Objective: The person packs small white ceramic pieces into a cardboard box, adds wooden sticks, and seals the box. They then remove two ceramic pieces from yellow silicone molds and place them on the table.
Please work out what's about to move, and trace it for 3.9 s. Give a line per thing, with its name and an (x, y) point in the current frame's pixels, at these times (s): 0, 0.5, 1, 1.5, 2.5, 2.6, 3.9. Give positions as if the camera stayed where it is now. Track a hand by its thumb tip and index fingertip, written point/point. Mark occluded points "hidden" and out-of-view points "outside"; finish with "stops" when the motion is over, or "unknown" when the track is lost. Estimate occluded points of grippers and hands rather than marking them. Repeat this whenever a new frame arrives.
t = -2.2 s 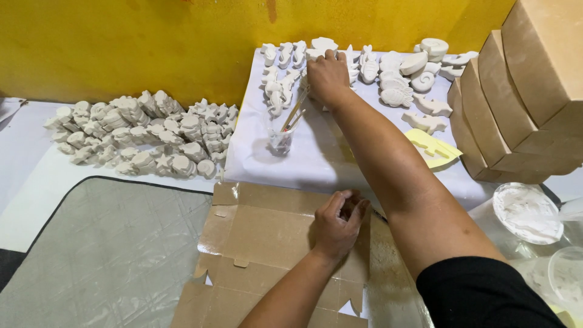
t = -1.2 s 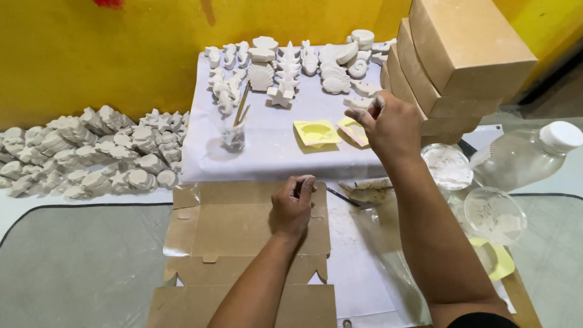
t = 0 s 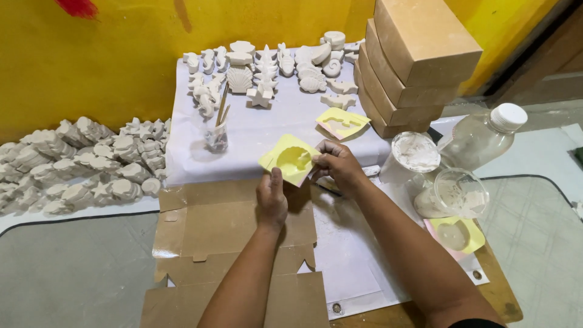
yellow silicone mold with round cavity: (291, 159) (295, 169) (295, 133) (301, 130) stops
yellow silicone mold with dolphin cavity: (343, 122) (343, 122) (343, 122) (346, 124) (295, 162) (289, 166) (298, 166)
white ceramic dolphin piece: (342, 123) (342, 123) (342, 125) (342, 126) (297, 167) (291, 173) (296, 177)
left hand: (276, 170)/(287, 176) (282, 168)/(296, 178) (273, 170)/(270, 154) (281, 173)/(279, 160) (266, 172)/(282, 160) (270, 176)/(282, 167) (277, 164)/(293, 165)
right hand: (312, 156)/(313, 159) (307, 168)/(304, 163) (302, 128)/(308, 127) (350, 128)/(371, 128) (312, 173)/(321, 146) (306, 177)/(313, 150) (309, 171)/(313, 186)

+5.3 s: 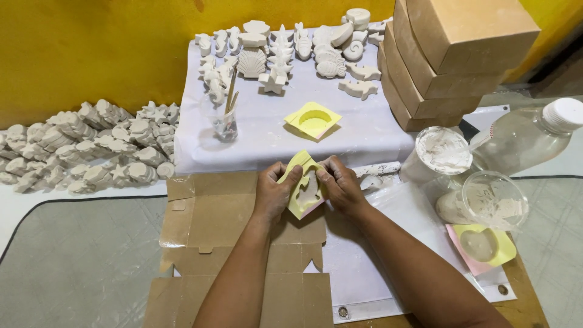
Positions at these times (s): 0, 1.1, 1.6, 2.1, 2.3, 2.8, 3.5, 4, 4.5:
yellow silicone mold with dolphin cavity: (303, 184) (302, 183) (305, 188) (306, 191) (305, 189) (286, 166) (294, 162) stops
white ceramic dolphin piece: (308, 189) (307, 188) (308, 194) (306, 196) (307, 194) (291, 165) (302, 161) stops
left hand: (302, 166)/(297, 180) (307, 166)/(300, 177) (309, 169)/(304, 175) (307, 172)/(303, 178) (307, 167)/(303, 175) (275, 152)/(275, 162) (292, 156)/(293, 167) (285, 159)/(282, 161) (279, 160)/(282, 166)
right hand: (319, 168)/(320, 176) (316, 169)/(317, 170) (316, 167)/(314, 168) (312, 168)/(312, 171) (312, 166)/(313, 169) (299, 183)/(303, 191) (320, 169)/(320, 176) (312, 170)/(313, 176) (312, 174)/(316, 178)

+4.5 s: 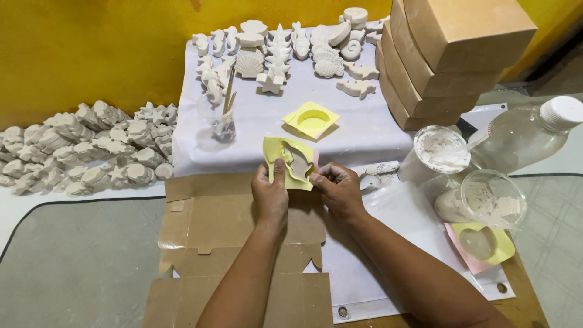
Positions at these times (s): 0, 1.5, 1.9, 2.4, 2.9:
yellow silicone mold with dolphin cavity: (290, 163) (301, 161) (303, 168) (305, 173) (308, 176)
white ceramic dolphin piece: (298, 162) (309, 175) (309, 183) (308, 184) (309, 188)
left hand: (278, 160)/(280, 166) (289, 159)/(295, 162) (296, 162)/(299, 161) (297, 165)/(298, 171) (303, 167)/(303, 172)
right hand: (311, 173)/(315, 178) (325, 181)/(318, 161) (318, 162)/(314, 171) (323, 159)/(320, 166) (334, 152)/(319, 166)

